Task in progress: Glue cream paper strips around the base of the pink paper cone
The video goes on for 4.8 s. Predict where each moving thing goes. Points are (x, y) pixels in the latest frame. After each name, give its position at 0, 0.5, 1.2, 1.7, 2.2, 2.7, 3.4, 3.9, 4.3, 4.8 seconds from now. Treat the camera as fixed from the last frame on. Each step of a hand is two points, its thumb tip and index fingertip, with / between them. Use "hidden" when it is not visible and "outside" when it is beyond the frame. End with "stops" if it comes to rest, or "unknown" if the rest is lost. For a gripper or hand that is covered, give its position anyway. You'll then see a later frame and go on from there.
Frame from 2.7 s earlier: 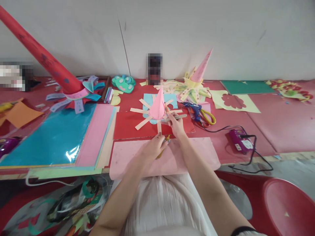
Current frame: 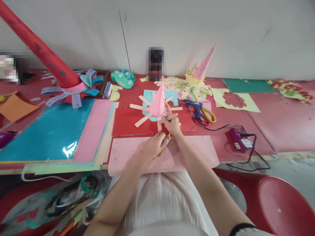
yellow marker: (164, 145) (164, 145) (164, 145) (164, 145) (160, 140) (160, 138) (158, 135) (157, 139) (157, 142) (159, 140)
gray marker: (170, 117) (169, 118) (170, 118) (169, 118) (174, 115) (178, 113) (170, 123) (165, 126) stops
left hand: (166, 139)/(166, 142) (166, 138)/(165, 142) (166, 138)/(165, 142) (166, 139)/(165, 142) (161, 133)/(159, 137) (162, 133)/(160, 137) (159, 131)/(158, 134) stops
right hand: (162, 116)/(167, 122) (160, 117)/(166, 123) (162, 116)/(167, 122) (162, 118)/(168, 122) (170, 109)/(170, 116) (176, 105)/(170, 111) (172, 111)/(175, 119) (166, 113)/(169, 123) (159, 116)/(168, 123) (164, 117)/(165, 121)

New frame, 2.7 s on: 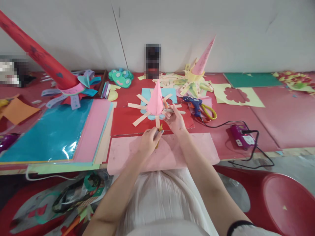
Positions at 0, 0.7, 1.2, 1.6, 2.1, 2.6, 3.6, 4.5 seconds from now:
yellow marker: (158, 136) (156, 134) (155, 138) (155, 141) (157, 138) (154, 132) (164, 116) (161, 120)
gray marker: (175, 111) (168, 121) (163, 124) (161, 125) (161, 123) (171, 103) (149, 130) (150, 132)
left hand: (160, 132)/(159, 136) (157, 130)/(157, 133) (156, 131)/(157, 134) (157, 132)/(156, 135) (158, 129)/(157, 134) (151, 126)/(150, 132) (146, 126)/(149, 126) (154, 130)/(152, 130)
right hand: (173, 103)/(168, 109) (169, 109)/(173, 117) (163, 112)/(167, 121) (156, 115)/(165, 121) (160, 115)/(163, 120) (173, 117)/(170, 110) (159, 119)/(161, 119) (159, 120)/(162, 121)

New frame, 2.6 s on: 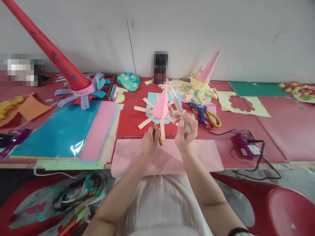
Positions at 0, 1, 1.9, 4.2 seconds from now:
yellow marker: (158, 136) (170, 121) (167, 124) (176, 112)
orange marker: (171, 109) (172, 110) (172, 110) (116, 97)
gray marker: (179, 109) (154, 133) (155, 135) (120, 109)
left hand: (157, 129)/(155, 136) (151, 129)/(155, 130) (159, 133)/(157, 133) (119, 109)/(114, 108)
right hand: (181, 122)/(177, 115) (165, 124)/(167, 123) (165, 124)/(167, 125) (174, 118)/(169, 109)

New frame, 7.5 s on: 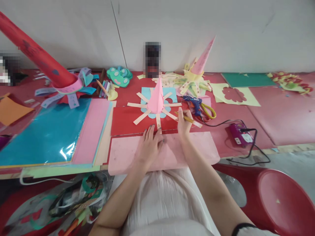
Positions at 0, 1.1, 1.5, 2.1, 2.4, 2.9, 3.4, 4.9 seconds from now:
pink paper cone with cream strips and blue base: (157, 99) (158, 97) (152, 88) (157, 100) stops
yellow marker: (188, 119) (185, 117) (195, 118) (192, 117) (189, 116) (176, 118) (175, 112) (171, 116)
left hand: (161, 139)/(160, 129) (161, 101)/(151, 84) (154, 93)/(140, 70) (155, 102)/(150, 82) (155, 119)/(162, 110) (163, 137)/(162, 126) (165, 139)/(162, 128) (163, 138)/(163, 130)
right hand: (180, 107)/(180, 115) (180, 107)/(178, 109) (192, 106)/(189, 107) (191, 107)/(189, 105) (186, 108)/(186, 107) (165, 113)/(164, 115) (165, 108)/(164, 114) (161, 112)/(165, 118)

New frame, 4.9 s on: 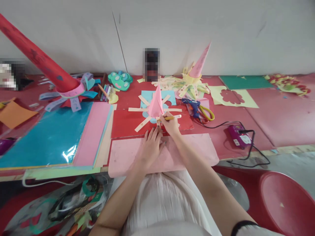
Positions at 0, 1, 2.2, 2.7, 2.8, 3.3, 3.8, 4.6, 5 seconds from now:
yellow marker: (170, 118) (174, 118) (181, 117) (181, 117) (181, 117) (178, 118) (175, 118) (173, 119) (178, 117)
left hand: (163, 140)/(162, 132) (162, 140)/(162, 132) (161, 140)/(162, 134) (158, 138)/(159, 134) (157, 137)/(158, 134) (156, 137)/(157, 132) (154, 136)/(149, 127) (159, 138)/(159, 130) (158, 138)/(158, 131)
right hand: (160, 114)/(164, 120) (164, 114)/(168, 122) (172, 110)/(173, 118) (180, 108)/(177, 108) (178, 109)/(175, 108) (176, 110)/(174, 109) (172, 114)/(172, 111) (168, 114)/(169, 111) (172, 113)/(173, 111)

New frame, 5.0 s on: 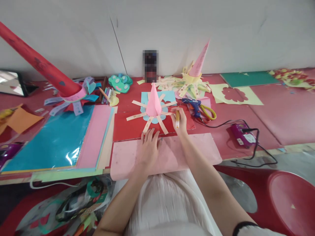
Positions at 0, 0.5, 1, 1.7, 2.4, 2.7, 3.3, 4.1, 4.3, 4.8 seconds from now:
yellow marker: (178, 117) (175, 120) (176, 120) (170, 128) (168, 120) (168, 118) (169, 117) (167, 119) stops
right hand: (172, 114)/(172, 111) (169, 113)/(167, 114) (173, 111)/(170, 110) (159, 118)/(157, 122) (156, 114)/(160, 120) (156, 113)/(160, 118) (157, 112)/(161, 118) (156, 115)/(161, 122) stops

